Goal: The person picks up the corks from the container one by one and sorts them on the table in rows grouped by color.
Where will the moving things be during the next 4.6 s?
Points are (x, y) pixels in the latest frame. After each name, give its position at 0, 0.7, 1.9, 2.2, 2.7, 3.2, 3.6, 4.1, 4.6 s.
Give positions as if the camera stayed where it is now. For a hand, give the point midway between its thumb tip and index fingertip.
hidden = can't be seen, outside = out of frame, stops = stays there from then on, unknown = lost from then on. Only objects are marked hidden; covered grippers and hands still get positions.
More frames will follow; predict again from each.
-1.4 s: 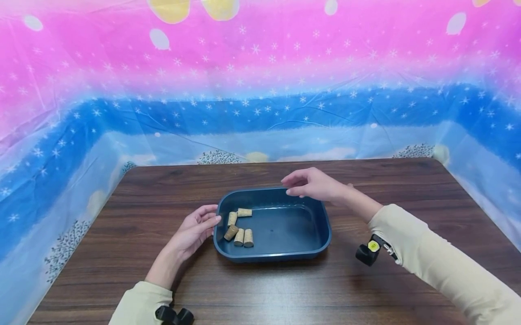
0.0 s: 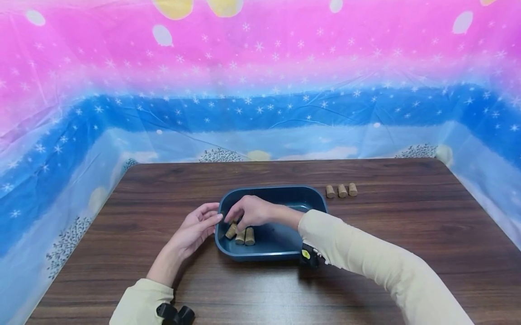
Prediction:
dark brown cork: (232, 231) (239, 225) (264, 219) (267, 213) (278, 196) (300, 166) (324, 162) (346, 165) (358, 173)
right hand: (229, 223) (237, 220) (257, 219) (260, 213) (271, 195) (291, 167) (313, 162) (335, 164) (347, 171)

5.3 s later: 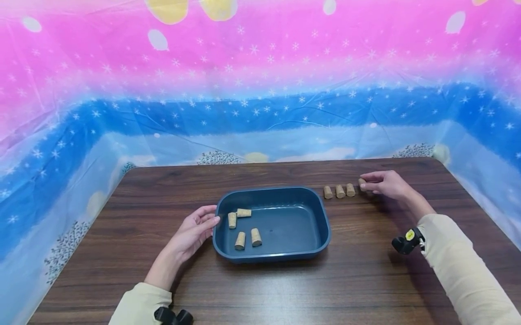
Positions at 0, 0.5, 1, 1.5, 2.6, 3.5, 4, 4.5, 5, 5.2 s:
right hand: (351, 180) (351, 184) (351, 184) (352, 184) (353, 185) (326, 173) (294, 186) (266, 209) (249, 225) (246, 229)

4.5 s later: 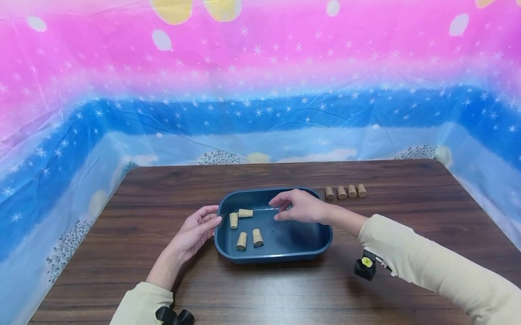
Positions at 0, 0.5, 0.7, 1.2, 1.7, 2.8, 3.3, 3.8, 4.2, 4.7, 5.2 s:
light tan cork: (258, 237) (258, 237) (258, 237) (259, 237) (262, 236) (282, 207) (301, 197) (319, 194) (330, 197) (334, 207) (334, 212)
right hand: (268, 209) (251, 225) (248, 229) (249, 234) (254, 232) (277, 205) (295, 194) (312, 191) (323, 195) (325, 204) (325, 209)

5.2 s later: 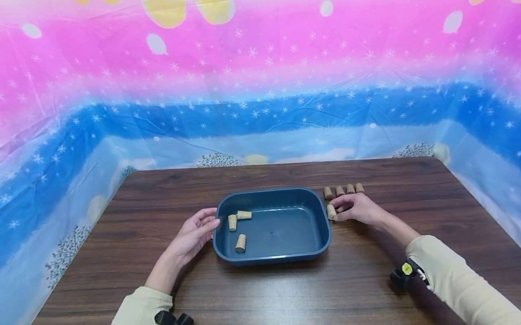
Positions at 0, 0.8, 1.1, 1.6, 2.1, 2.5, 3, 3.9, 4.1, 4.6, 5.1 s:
light tan cork: (241, 243) (241, 243) (241, 243) (241, 243) (241, 243) (241, 243) (241, 243) (241, 243) (240, 243) (242, 242) (251, 236)
right hand: (323, 209) (324, 210) (324, 210) (326, 210) (324, 192) (305, 192) (275, 207) (239, 233) (236, 236) (236, 238) (245, 232)

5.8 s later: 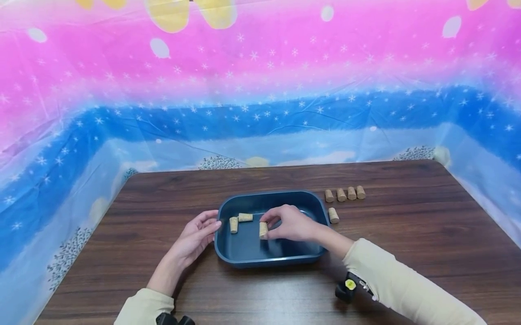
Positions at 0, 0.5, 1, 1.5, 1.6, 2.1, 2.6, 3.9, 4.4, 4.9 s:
light tan cork: (264, 230) (279, 219) (307, 202) (326, 200) (329, 200) (342, 206) (347, 214) stops
right hand: (258, 226) (274, 215) (301, 199) (318, 196) (321, 197) (334, 202) (339, 209) (338, 212) (337, 211) (334, 199)

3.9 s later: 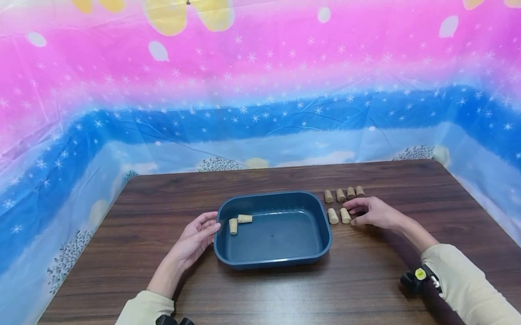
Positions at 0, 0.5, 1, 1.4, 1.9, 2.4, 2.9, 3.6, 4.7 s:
light tan cork: (233, 227) (233, 227) (233, 227) (233, 227) (233, 227) (233, 227) (233, 227) (236, 232) (241, 237)
right hand: (337, 212) (337, 211) (333, 199) (311, 192) (274, 195) (245, 209) (230, 219) (230, 228) (234, 234)

